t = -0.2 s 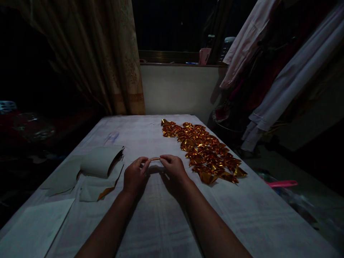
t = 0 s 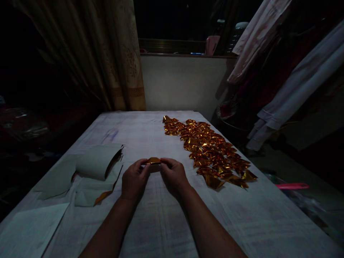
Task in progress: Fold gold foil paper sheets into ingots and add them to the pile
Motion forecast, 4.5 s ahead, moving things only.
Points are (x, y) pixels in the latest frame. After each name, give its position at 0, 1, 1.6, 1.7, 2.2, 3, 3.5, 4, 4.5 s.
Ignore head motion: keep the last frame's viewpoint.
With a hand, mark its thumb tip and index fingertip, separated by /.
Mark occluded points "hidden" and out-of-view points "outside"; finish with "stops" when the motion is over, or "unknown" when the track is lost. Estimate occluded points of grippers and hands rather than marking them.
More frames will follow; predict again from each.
folded gold foil ingot: (154, 162) (155, 165) (153, 166) (154, 166) (154, 164) (165, 142) (173, 137) stops
right hand: (161, 163)/(157, 159) (162, 163)/(158, 161) (161, 164)/(156, 163) (162, 164)/(156, 164) (162, 163)/(159, 162) (174, 143)/(172, 144) (179, 134)/(179, 135) (175, 134)/(173, 130) (177, 134)/(174, 132)

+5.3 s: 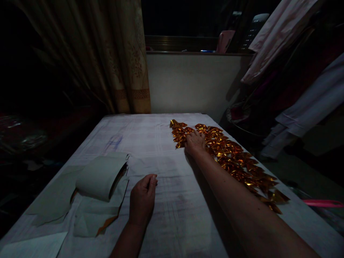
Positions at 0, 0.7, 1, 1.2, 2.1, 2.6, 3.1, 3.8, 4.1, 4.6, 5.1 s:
right hand: (187, 141)/(186, 141) (172, 159)/(170, 156) (174, 168)/(170, 166) (175, 165)/(172, 163) (184, 126)/(184, 126) (182, 126)/(181, 125) (177, 126)/(172, 125) (183, 128)/(178, 128) (181, 128)/(177, 127) stops

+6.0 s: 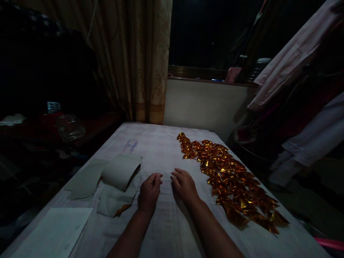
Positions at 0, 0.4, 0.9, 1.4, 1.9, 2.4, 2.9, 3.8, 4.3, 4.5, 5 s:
gold foil sheet with grey back: hidden hidden (124, 169) (126, 174) (150, 185) (176, 197) (178, 209) (176, 219) (168, 222) (172, 224) (177, 230)
left hand: (159, 175)/(163, 178) (136, 173)/(130, 163) (125, 184)/(122, 175) (119, 176)/(120, 179) unknown
right hand: (174, 177)/(170, 173) (185, 208)/(180, 201) (187, 210)/(179, 205) (187, 210)/(180, 206) (197, 206)/(191, 192) (203, 205)/(196, 191) (200, 198)/(195, 190) (192, 210)/(186, 197) (170, 253)/(170, 222) (180, 238)/(176, 228) (186, 224)/(180, 224)

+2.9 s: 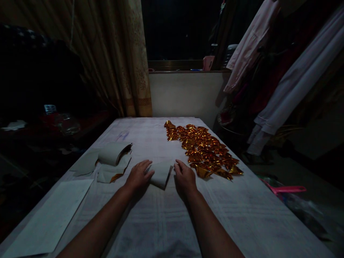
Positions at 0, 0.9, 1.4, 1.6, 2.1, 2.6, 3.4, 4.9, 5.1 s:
gold foil sheet with grey back: (160, 174) (157, 180) (151, 182) (153, 182) (157, 184) (157, 178) stops
left hand: (152, 171)/(153, 164) (150, 169)/(146, 158) (148, 174)/(146, 166) (149, 181)/(150, 171) (150, 182)/(151, 186) (149, 175)/(150, 175) (151, 175)/(153, 174) (150, 173)/(148, 169) (150, 174)/(149, 173)
right hand: (176, 164)/(174, 160) (167, 170)/(164, 163) (152, 198)/(152, 181) (159, 189)/(157, 184) (164, 180)/(160, 182) (164, 173)/(163, 171) (164, 175)/(164, 172) (163, 173)/(163, 172) (164, 172)/(164, 174)

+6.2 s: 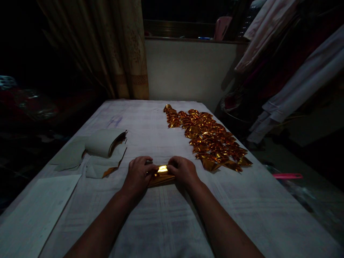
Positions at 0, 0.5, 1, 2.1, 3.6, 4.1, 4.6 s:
left hand: (152, 170)/(157, 169) (152, 170)/(157, 170) (154, 172)/(158, 170) (157, 182)/(157, 168) (157, 188)/(162, 181) (156, 184)/(158, 185) (154, 179)/(153, 181)
right hand: (170, 166)/(168, 165) (161, 181)/(157, 181) (163, 194)/(162, 187) (162, 182)/(162, 167) (168, 181)/(165, 168) (168, 186)/(164, 181) (173, 176)/(172, 179)

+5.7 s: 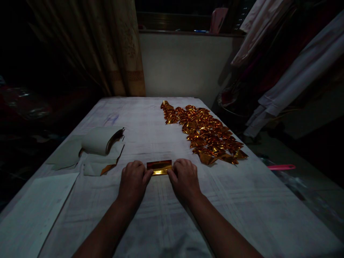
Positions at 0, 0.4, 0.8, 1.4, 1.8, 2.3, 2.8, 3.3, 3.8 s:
left hand: (151, 170)/(146, 177) (159, 180)/(163, 176) (159, 183)/(164, 173) (145, 184)/(150, 174) (146, 184)/(152, 173) (149, 179)/(153, 175) (148, 171)/(147, 162) (148, 166)/(148, 157) (147, 162)/(147, 162)
right hand: (170, 169)/(172, 171) (170, 169)/(171, 169) (171, 169)/(171, 170) (172, 168)/(172, 170) (152, 190)/(151, 172) (171, 184)/(168, 170) (170, 166)/(166, 164) (169, 163)/(168, 163) (167, 168)/(166, 168)

